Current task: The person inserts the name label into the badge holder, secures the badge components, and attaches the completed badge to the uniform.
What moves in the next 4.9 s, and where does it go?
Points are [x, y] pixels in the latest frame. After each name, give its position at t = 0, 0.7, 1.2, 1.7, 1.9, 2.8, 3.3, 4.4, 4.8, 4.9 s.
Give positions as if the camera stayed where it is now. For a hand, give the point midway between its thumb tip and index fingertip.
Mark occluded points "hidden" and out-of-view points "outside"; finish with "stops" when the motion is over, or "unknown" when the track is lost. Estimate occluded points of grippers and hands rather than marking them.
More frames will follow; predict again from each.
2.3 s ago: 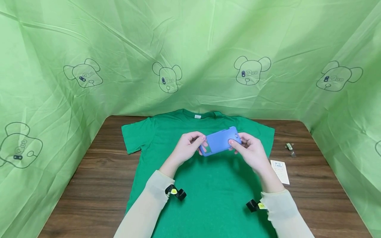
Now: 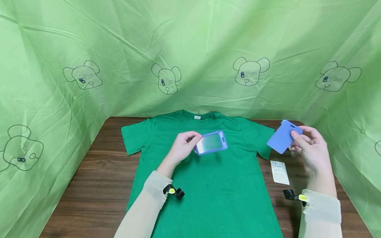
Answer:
solid blue badge holder back cover: [284, 137] [313, 159] [306, 170] [305, 171] [305, 171] [296, 174] stops
right hand: [296, 131] [314, 149] [302, 160] [303, 160] [304, 160] [305, 160] [300, 155] [280, 170] [279, 173] [278, 173]

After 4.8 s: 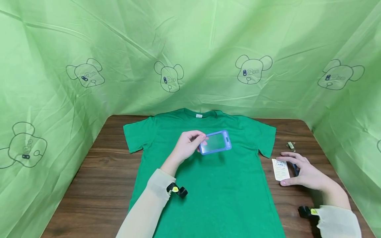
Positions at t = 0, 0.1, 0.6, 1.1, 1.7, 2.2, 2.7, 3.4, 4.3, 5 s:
white printed name card: [281, 171] [281, 171] [281, 171] [283, 170] [283, 167] [283, 158] [262, 137] [241, 132] [236, 133] [230, 135]
right hand: [280, 171] [280, 172] [278, 173] [278, 171] [281, 160] [284, 155] [266, 134] [244, 129] [240, 131] [233, 133]

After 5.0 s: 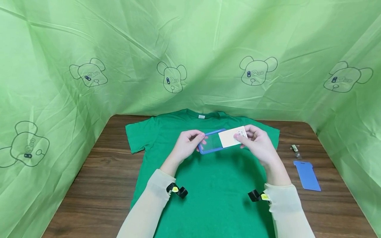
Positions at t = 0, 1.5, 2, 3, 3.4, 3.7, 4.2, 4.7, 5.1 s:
white printed name card: [233, 137] [224, 139] [222, 140] [219, 142] [217, 142] [216, 142] [214, 143] stops
right hand: [236, 135] [227, 138] [225, 136] [222, 140] [223, 141] stops

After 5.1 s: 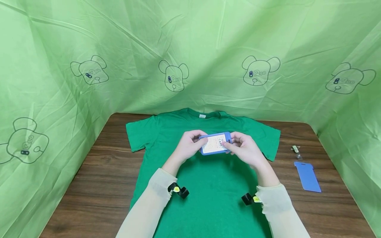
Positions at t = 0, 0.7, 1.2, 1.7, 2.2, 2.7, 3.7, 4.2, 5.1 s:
solid blue badge holder back cover: [308, 177] [308, 177] [308, 177] [308, 177] [308, 177] [308, 177] [297, 175] [298, 176] [291, 167]
right hand: [224, 143] [231, 141] [263, 137] [282, 153] [304, 167] [310, 171] [298, 170] [298, 169] [292, 159]

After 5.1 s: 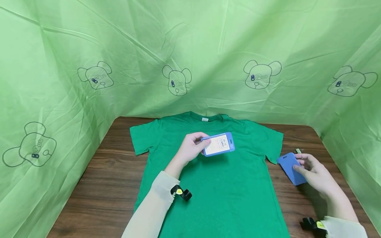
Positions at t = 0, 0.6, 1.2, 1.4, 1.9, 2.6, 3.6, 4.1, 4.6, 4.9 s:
solid blue badge holder back cover: [293, 169] [277, 148] [255, 135] [254, 136] [254, 138] [244, 137] [243, 135] [242, 135] [235, 138] [232, 140]
right hand: [295, 161] [282, 138] [261, 126] [261, 128] [263, 131] [251, 129] [251, 128] [250, 129] [244, 132] [241, 134]

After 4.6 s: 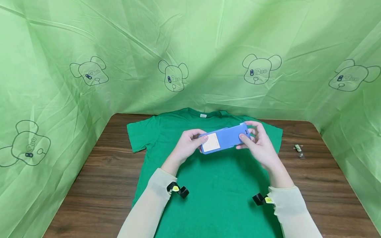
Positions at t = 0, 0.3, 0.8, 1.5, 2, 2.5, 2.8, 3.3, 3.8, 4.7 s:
blue badge holder frame with clear window: [215, 141] [215, 142] [217, 142] [222, 138] stops

